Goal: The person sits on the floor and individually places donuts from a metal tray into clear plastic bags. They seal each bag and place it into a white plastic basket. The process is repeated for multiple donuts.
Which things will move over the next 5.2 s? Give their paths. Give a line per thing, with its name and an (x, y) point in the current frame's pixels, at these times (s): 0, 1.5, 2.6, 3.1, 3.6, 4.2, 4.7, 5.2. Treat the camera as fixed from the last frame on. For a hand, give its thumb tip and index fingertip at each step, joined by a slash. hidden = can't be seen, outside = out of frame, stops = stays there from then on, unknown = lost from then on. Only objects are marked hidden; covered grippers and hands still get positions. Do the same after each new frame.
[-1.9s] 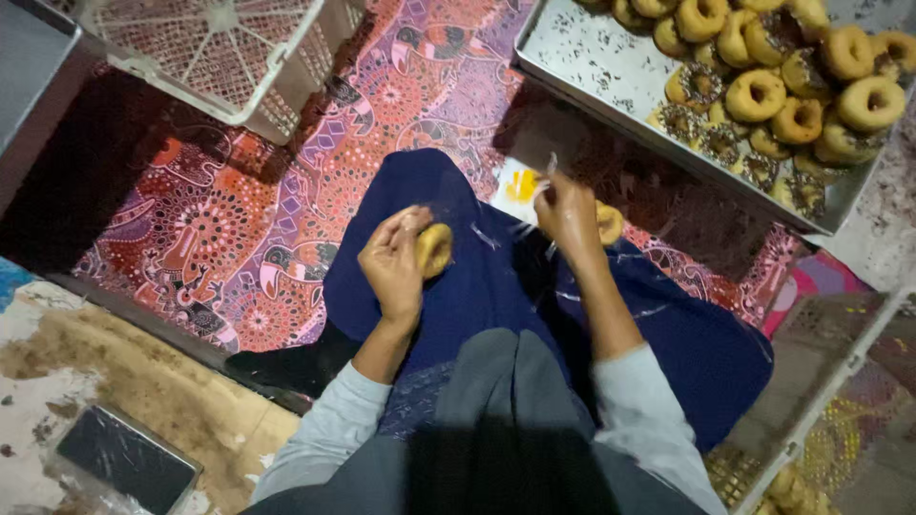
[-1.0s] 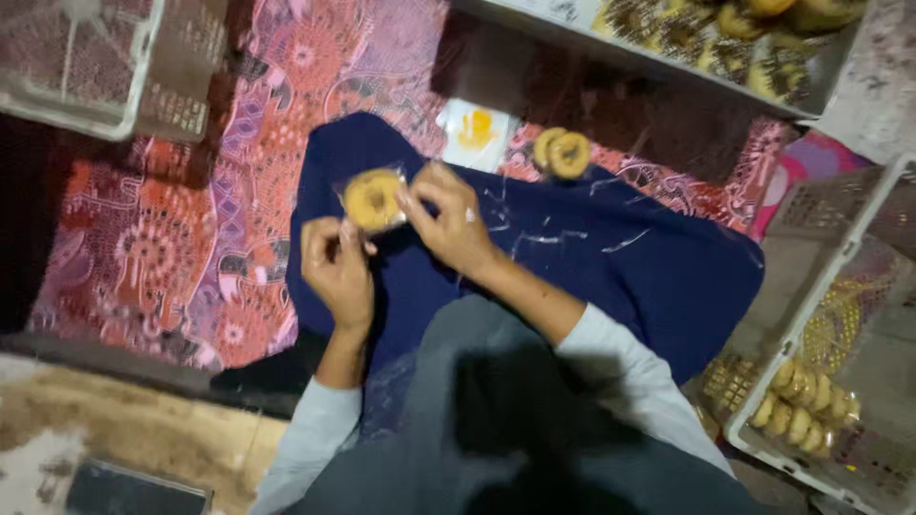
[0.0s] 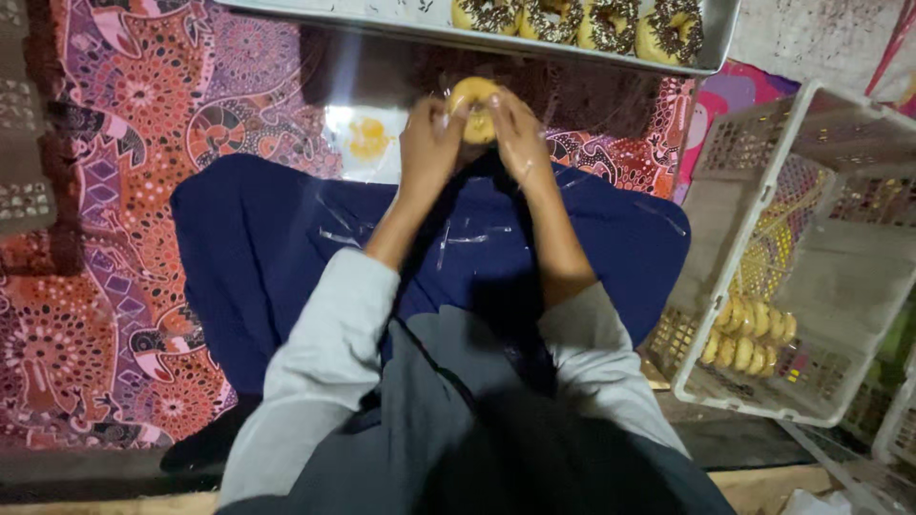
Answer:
bagged donut with yellow label: (474, 103) (819, 241) hidden hidden hidden hidden hidden hidden
bagged golden donut: (477, 120) (801, 238) hidden hidden hidden hidden hidden hidden
bagged golden donut: (477, 132) (783, 241) hidden hidden hidden hidden hidden hidden
chocolate sprinkle donut: hidden hidden hidden hidden hidden outside (287, 133) (216, 262)
clear plastic bag with yellow logo: hidden hidden (341, 133) (337, 104) (268, 84) (262, 61) (254, 107) (213, 259)
left hand: (459, 113)/(445, 111) (386, 81)/(360, 53) (340, 121)/(285, 69) (317, 145)/(264, 98) (207, 64)/(234, 66) (209, 63)/(233, 43) (216, 101)/(268, 47) (257, 256)/(251, 238)
right hand: (498, 100)/(499, 95) (853, 250)/(845, 245) (372, 132)/(371, 119) (366, 161)/(356, 122) outside outside (307, 171)/(305, 86) (290, 227)/(284, 199)

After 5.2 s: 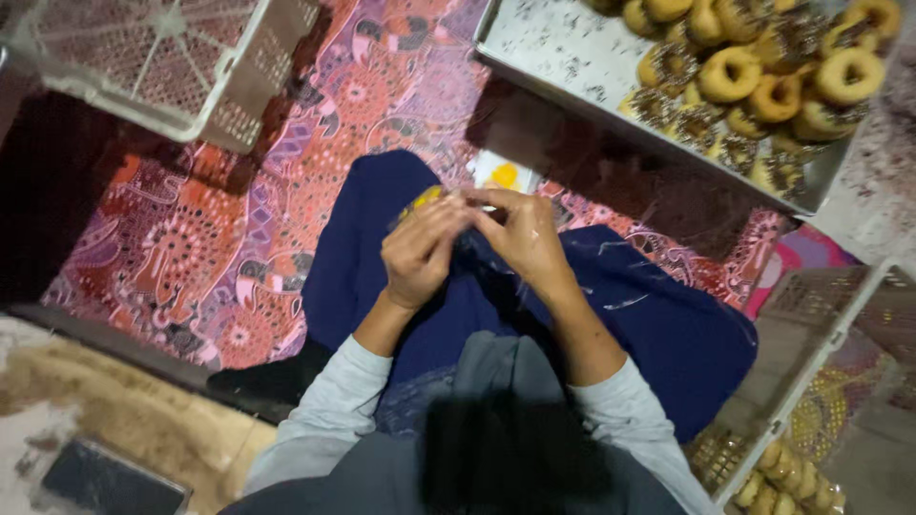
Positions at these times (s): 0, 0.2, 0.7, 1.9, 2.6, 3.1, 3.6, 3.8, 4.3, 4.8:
chocolate sprinkle donut: (429, 212) (413, 250) (424, 251) (418, 240) (414, 253) (582, 231) (592, 230) stops
clear plastic bag with yellow logo: (429, 209) (417, 237) (428, 239) (414, 235) (412, 248) (580, 231) (592, 230) stops
left hand: (454, 221)/(458, 206) (394, 218)/(409, 213) (407, 230)/(412, 221) (377, 231)/(383, 238) (381, 247)/(382, 255) (515, 229)/(505, 210) (500, 223)/(501, 208) (517, 228)/(522, 211) (519, 210)/(517, 211) (495, 214)/(469, 167)
right hand: (475, 215)/(476, 196) (426, 236)/(435, 239) (457, 189)/(455, 162) (438, 225)/(433, 212) (435, 249)/(437, 246) (592, 219)/(604, 213) (521, 250)/(526, 242) (534, 239)/(528, 240) (561, 213)/(564, 191) (557, 229)/(555, 223)

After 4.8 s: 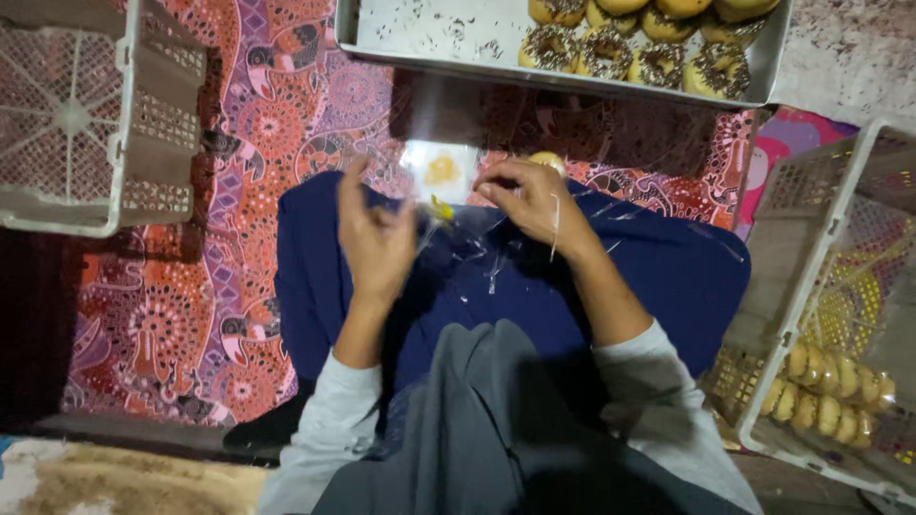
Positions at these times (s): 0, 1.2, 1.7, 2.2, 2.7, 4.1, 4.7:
chocolate sprinkle donut: hidden hidden outside (639, 64) (493, 96) (384, 234) (355, 219)
clear plastic bag with yellow logo: (444, 212) (540, 46) (539, 27) (463, 41) (475, 71) (375, 235) (368, 246)
left hand: (411, 199)/(365, 160) (532, 153)/(524, 156) (483, 19)/(481, 17) (414, 37)/(448, 14) (495, 137)/(481, 87) (387, 245)/(378, 211) (378, 254)/(381, 240)
right hand: (489, 190)/(487, 183) (521, 131)/(513, 104) outside (639, 85)/(672, 4) (492, 130)/(516, 65) (399, 234)/(378, 218) (381, 241)/(358, 220)

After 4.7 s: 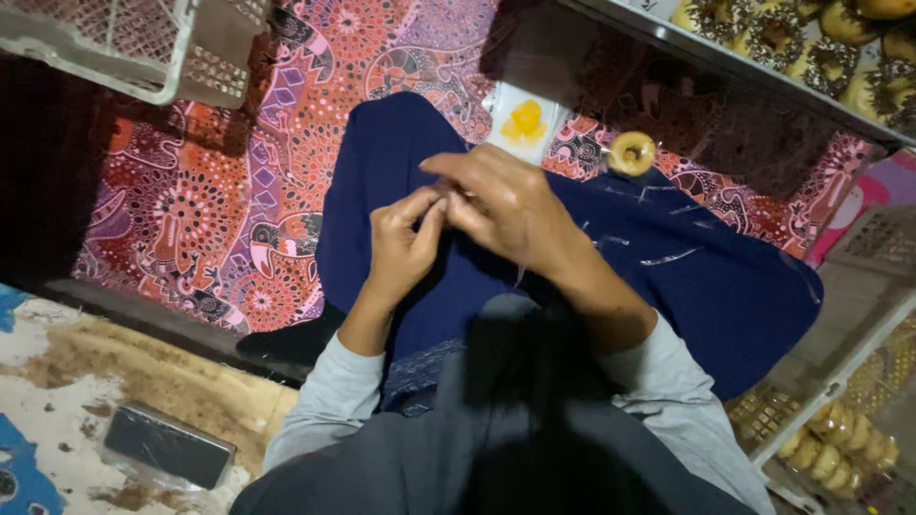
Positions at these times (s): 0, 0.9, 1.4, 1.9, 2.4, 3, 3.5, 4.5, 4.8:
chocolate sprinkle donut: (421, 150) (379, 117) (379, 117) (380, 94) (388, 168) (523, 152) (636, 132) (636, 141) (636, 143)
clear plastic bag with yellow logo: (445, 192) (376, 116) (376, 116) (372, 83) (383, 154) (522, 152) (636, 133) (634, 142) (634, 144)
clear plastic bag with yellow logo: hidden hidden hidden hidden hidden hidden (512, 117) (646, 71) (603, 80)
clear plastic bag with yellow logo: hidden hidden hidden hidden hidden hidden hidden (560, 144) (533, 187)
left hand: (441, 198)/(448, 184) (380, 167)/(357, 154) (347, 44)/(341, 69) (380, 109)/(374, 88) (345, 147)/(349, 155) (492, 150)/(479, 152) (511, 100)/(510, 92) (584, 119)/(579, 61) (605, 24)/outside
right hand: (457, 188)/(442, 158) (417, 152)/(421, 134) (421, 39)/(422, 29) (394, 59)/(388, 51) (406, 141)/(411, 141) (536, 143)/(540, 124) (594, 100)/(622, 103) (630, 109)/(653, 70) (681, 86)/(669, 77)

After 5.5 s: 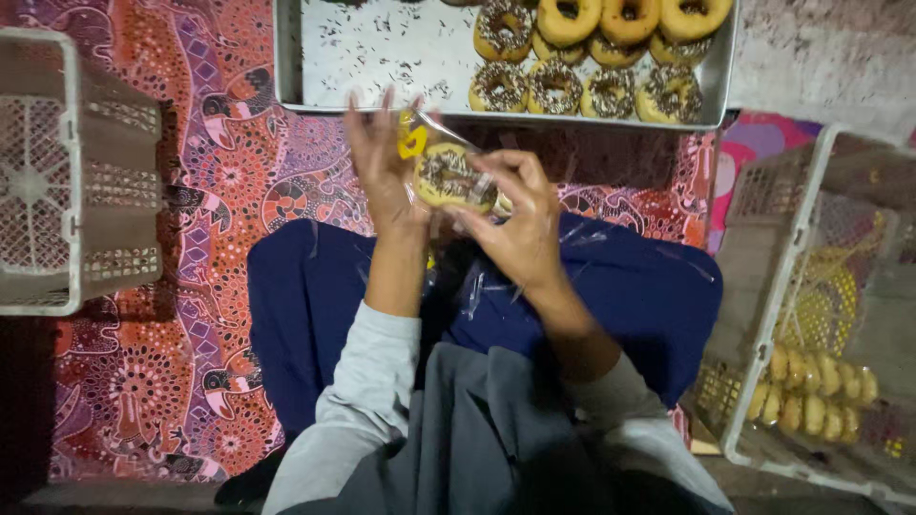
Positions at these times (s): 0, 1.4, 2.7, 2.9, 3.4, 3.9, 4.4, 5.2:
chocolate sprinkle donut: (454, 177) hidden (255, 395) (254, 389) (284, 409) (279, 418) (279, 410) (258, 378)
clear plastic bag with yellow logo: (434, 154) (242, 391) (240, 386) (237, 371) (274, 390) (270, 411) (272, 388) (244, 373)
left hand: (385, 128)/(359, 103) (320, 329)/(321, 318) (260, 335)/(265, 327) (262, 338)/(272, 314) (298, 329)/(295, 318) (323, 339)/(319, 318) (313, 335)/(303, 323) (235, 363)/(252, 325)
right hand: (451, 213)/(474, 158) (319, 337)/(284, 318) (320, 370)/(314, 313) (318, 392)/(295, 336) (337, 355)/(338, 336) (312, 340)/(287, 324) (371, 297)/(363, 287) (364, 352)/(352, 301)

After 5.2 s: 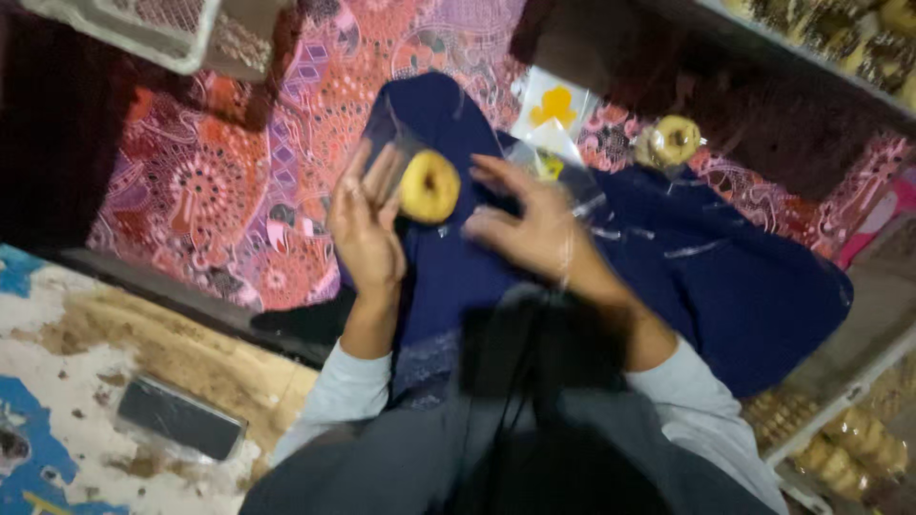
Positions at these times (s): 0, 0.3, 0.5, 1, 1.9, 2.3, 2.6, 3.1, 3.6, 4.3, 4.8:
chocolate sprinkle donut: (664, 149) (664, 149) (664, 149) (664, 149) (661, 149) (886, 271) (885, 348) (909, 341) stops
clear plastic bag with yellow logo: (661, 150) (661, 150) (661, 150) (661, 150) (661, 149) (887, 271) (885, 348) (909, 341) stops
chocolate sprinkle donut: (676, 139) (676, 139) (676, 139) (676, 139) (668, 140) (902, 262) (901, 353) outside stops
clear plastic bag with yellow logo: (673, 140) (673, 140) (673, 140) (673, 140) (668, 140) (903, 262) (902, 353) outside stops
chocolate sprinkle donut: (428, 187) (438, 225) (436, 219) (482, 155) (670, 131) outside outside outside stops
clear plastic bag with yellow logo: (415, 175) (434, 206) (432, 196) (482, 155) (672, 129) outside outside outside stops
clear plastic bag with yellow logo: (555, 172) (555, 172) (555, 172) (555, 172) (555, 172) (575, 185) (574, 153) (710, 167) (801, 61) outside outside
left hand: (351, 175)/(369, 142) (363, 182)/(405, 170) (384, 177)/(405, 173) (450, 172)/(450, 179) (649, 128)/(634, 126) (561, 190)/(573, 166) (564, 146)/(562, 138) (680, 124)/(670, 122) (681, 57)/(685, 46) outside outside
right hand: (480, 217)/(483, 157) (455, 206)/(445, 180) (458, 178)/(450, 172) (509, 173)/(513, 157) (673, 127)/(674, 122) (904, 289)/outside (881, 336)/outside (724, 171)/(769, 135) (775, 105)/(799, 50) outside outside

